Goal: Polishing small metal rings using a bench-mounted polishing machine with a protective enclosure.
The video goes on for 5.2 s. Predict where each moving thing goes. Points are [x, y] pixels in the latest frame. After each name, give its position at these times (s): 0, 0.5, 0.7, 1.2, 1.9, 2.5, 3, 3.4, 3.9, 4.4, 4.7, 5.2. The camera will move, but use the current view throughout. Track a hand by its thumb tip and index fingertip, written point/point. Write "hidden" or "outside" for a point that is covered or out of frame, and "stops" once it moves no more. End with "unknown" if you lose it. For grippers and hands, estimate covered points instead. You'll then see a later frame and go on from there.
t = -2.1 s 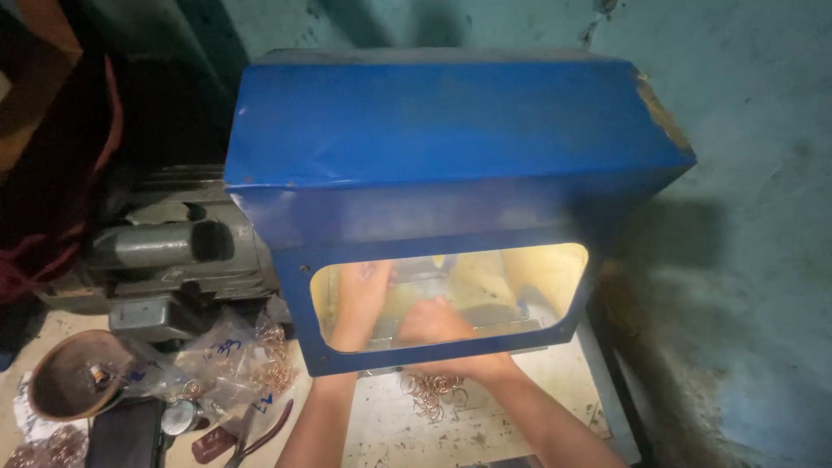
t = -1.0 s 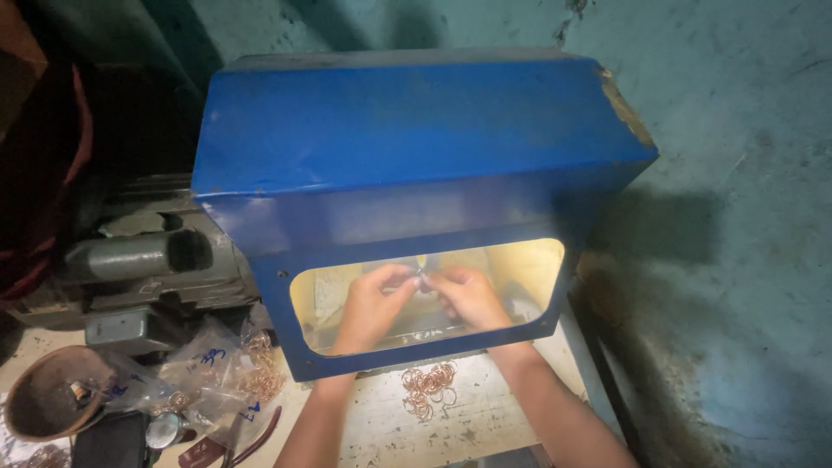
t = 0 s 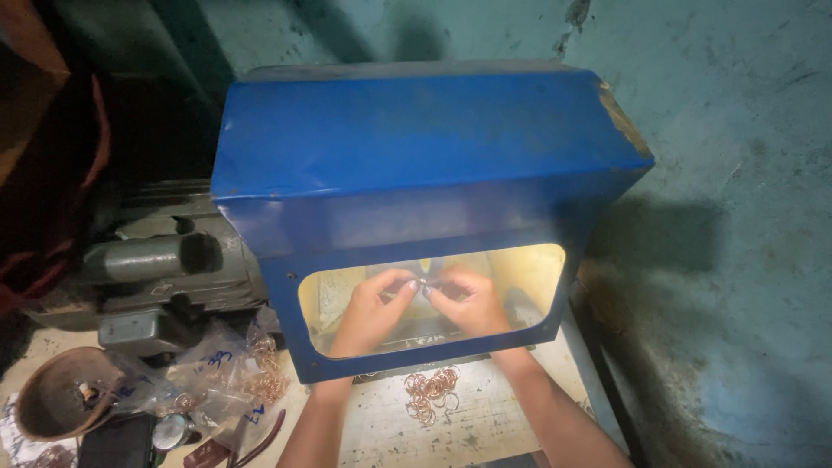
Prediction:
left hand: [415, 282]/[418, 274] [424, 289]/[422, 279] [418, 286]/[417, 276] [384, 268]/[373, 261] [384, 263]/[371, 261] [381, 269]/[372, 267] [388, 268]/[381, 264] [384, 271]/[375, 268] [402, 275]/[403, 275] [426, 290]/[422, 284] [423, 289]/[418, 281] [419, 281]/[419, 275]
right hand: [419, 289]/[429, 286] [417, 290]/[429, 281] [417, 287]/[427, 282] [417, 303]/[425, 286] [427, 361]/[417, 343] unknown

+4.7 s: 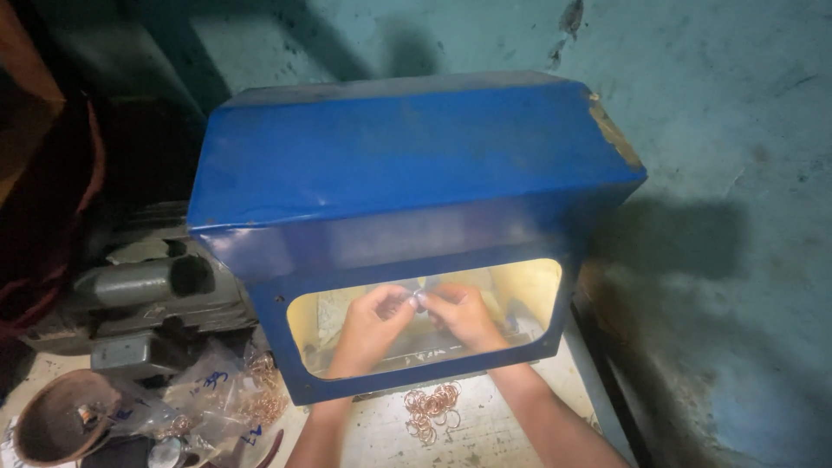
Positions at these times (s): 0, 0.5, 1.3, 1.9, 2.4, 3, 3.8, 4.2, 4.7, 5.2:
left hand: [419, 301]/[414, 293] [415, 294]/[416, 287] [415, 310]/[420, 303] [417, 290]/[419, 283] [419, 288]/[419, 279] [419, 310]/[418, 308] [417, 297]/[413, 286] [421, 290]/[417, 283] [415, 283]/[411, 279] [412, 300]/[412, 288]

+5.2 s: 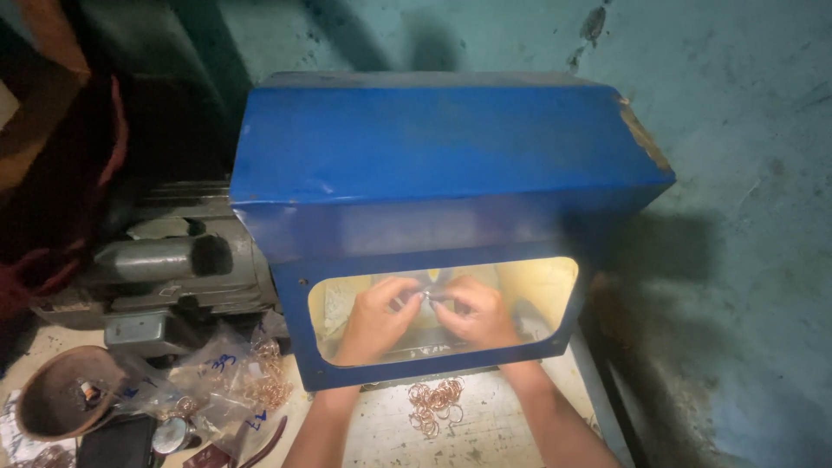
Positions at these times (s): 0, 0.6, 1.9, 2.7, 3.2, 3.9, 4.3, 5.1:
left hand: [422, 294]/[422, 283] [389, 282]/[385, 270] [410, 287]/[404, 274] [430, 281]/[427, 276] [421, 280]/[419, 275] [427, 283]/[428, 276] [427, 282]/[427, 278] [425, 289]/[423, 283]
right hand: [424, 301]/[437, 301] [429, 299]/[433, 292] [420, 341]/[422, 319] [435, 286]/[443, 293] [425, 285]/[436, 299] [434, 288]/[446, 295] [434, 287]/[449, 296] [429, 292]/[442, 297]

